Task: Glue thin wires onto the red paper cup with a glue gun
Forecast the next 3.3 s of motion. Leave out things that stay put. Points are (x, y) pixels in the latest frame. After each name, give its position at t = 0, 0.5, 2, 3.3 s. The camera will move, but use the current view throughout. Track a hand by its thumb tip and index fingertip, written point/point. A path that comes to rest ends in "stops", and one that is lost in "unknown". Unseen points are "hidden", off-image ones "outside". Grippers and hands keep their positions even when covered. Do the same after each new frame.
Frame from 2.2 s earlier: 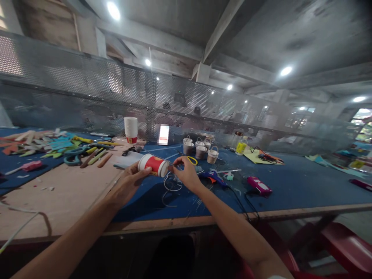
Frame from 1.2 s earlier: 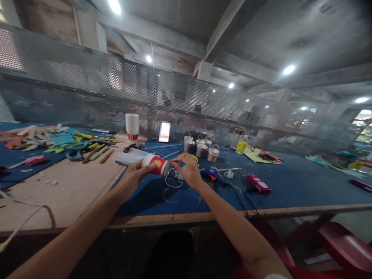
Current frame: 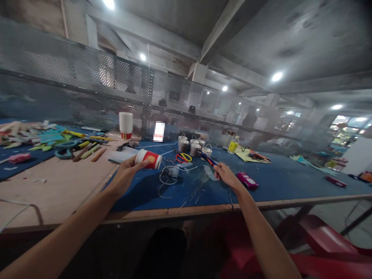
blue hot glue gun: (211, 163) (205, 149) (180, 159) hidden
right hand: (213, 165)/(214, 170) (202, 158)/(201, 154) (174, 166)/(174, 167) unknown

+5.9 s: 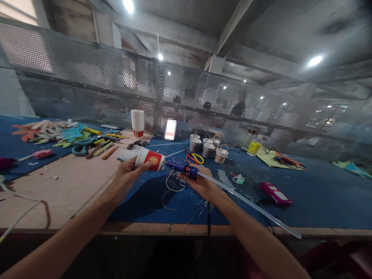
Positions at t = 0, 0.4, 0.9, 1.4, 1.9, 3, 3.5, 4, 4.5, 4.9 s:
red and white paper cup: (150, 160) (150, 160) (151, 161) (151, 161) (152, 162) (150, 162) (149, 163) (150, 163) (151, 163) (152, 173)
blue hot glue gun: (184, 169) (186, 167) (187, 167) (188, 166) (188, 165) (214, 171) (218, 178) (219, 179) (220, 185) (220, 185)
left hand: (152, 163)/(154, 158) (152, 164)/(154, 158) (153, 164)/(154, 160) (153, 165)/(154, 162) (154, 165)/(155, 161) (152, 163)/(154, 161) (153, 164)/(153, 162) (153, 164)/(154, 161) (154, 165)/(154, 160) (154, 174)/(157, 168)
right hand: (179, 176)/(183, 175) (180, 174)/(186, 176) (181, 173)/(186, 175) (182, 172)/(184, 174) (182, 172)/(184, 172) (209, 172)/(212, 177) (213, 175)/(221, 183) (219, 177)/(225, 185) (220, 176)/(223, 176) (169, 187)/(172, 176)

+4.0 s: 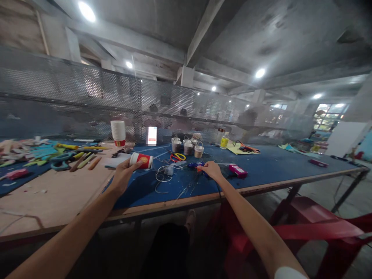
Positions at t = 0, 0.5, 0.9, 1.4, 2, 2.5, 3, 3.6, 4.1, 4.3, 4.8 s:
red and white paper cup: (142, 161) (143, 161) (146, 165) (143, 169) stops
left hand: (145, 161)/(144, 160) (145, 161)/(144, 159) (148, 165)/(148, 162) (145, 168)/(145, 165) (144, 165)/(144, 164) (143, 166)/(143, 164) stops
right hand: (198, 166)/(203, 172) (199, 165)/(201, 165) (160, 174)/(161, 166) (156, 172)/(158, 167) (155, 163)/(156, 163) stops

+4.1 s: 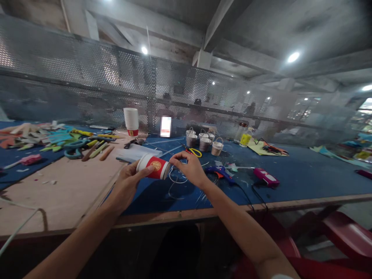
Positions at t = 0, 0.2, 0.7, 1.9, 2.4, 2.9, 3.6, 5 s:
blue hot glue gun: (220, 171) (220, 171) (220, 171) (220, 171) (220, 171) (220, 171) (220, 171) (234, 165)
left hand: (155, 167)/(157, 162) (155, 168)/(156, 162) (155, 168)/(157, 162) (150, 162)/(151, 161) (150, 162)/(150, 160) (155, 167)/(156, 161) (157, 168)/(159, 167) (157, 170)/(156, 169)
right hand: (170, 160)/(171, 161) (170, 160)/(170, 161) (171, 160)/(171, 161) (169, 162)/(170, 164) (168, 164)/(169, 165) (174, 158)/(170, 162) (166, 171)/(166, 173) (233, 173)/(228, 171)

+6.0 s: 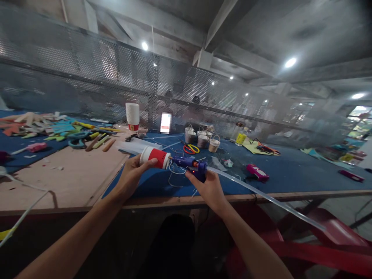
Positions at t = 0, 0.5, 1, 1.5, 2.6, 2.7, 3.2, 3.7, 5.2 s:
blue hot glue gun: (191, 165) (189, 166) (189, 167) (188, 168) (187, 172) (187, 171) (188, 169) (188, 167) (190, 161)
right hand: (187, 173)/(187, 170) (185, 175)/(187, 169) (186, 176)/(187, 168) (185, 177)/(186, 169) (184, 180)/(185, 172) (184, 179)/(185, 172) (185, 177)/(187, 171) (186, 176)/(187, 169) (187, 168)/(189, 166)

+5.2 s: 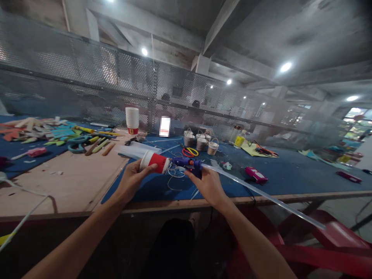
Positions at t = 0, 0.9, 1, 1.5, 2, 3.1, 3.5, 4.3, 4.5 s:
red and white paper cup: (155, 163) (154, 162) (155, 162) (155, 162) (168, 142) (169, 144) (170, 145) (173, 149) (174, 149)
blue hot glue gun: (189, 164) (214, 158) (213, 158) (205, 162) (205, 164) hidden hidden hidden hidden
left hand: (157, 164)/(158, 165) (156, 164)/(156, 162) (156, 164)/(156, 162) (157, 163)/(158, 161) (171, 142)/(169, 144) (172, 143)/(171, 144) (173, 144)/(171, 145) (176, 148)/(176, 150) (177, 149)/(176, 150)
right hand: (186, 171)/(188, 170) (213, 159)/(219, 168) (212, 160)/(218, 169) (209, 164)/(212, 169) (210, 166)/(212, 168) (182, 151)/(181, 149) (182, 150)/(182, 152) (184, 146)/(185, 148) (184, 146)/(185, 149)

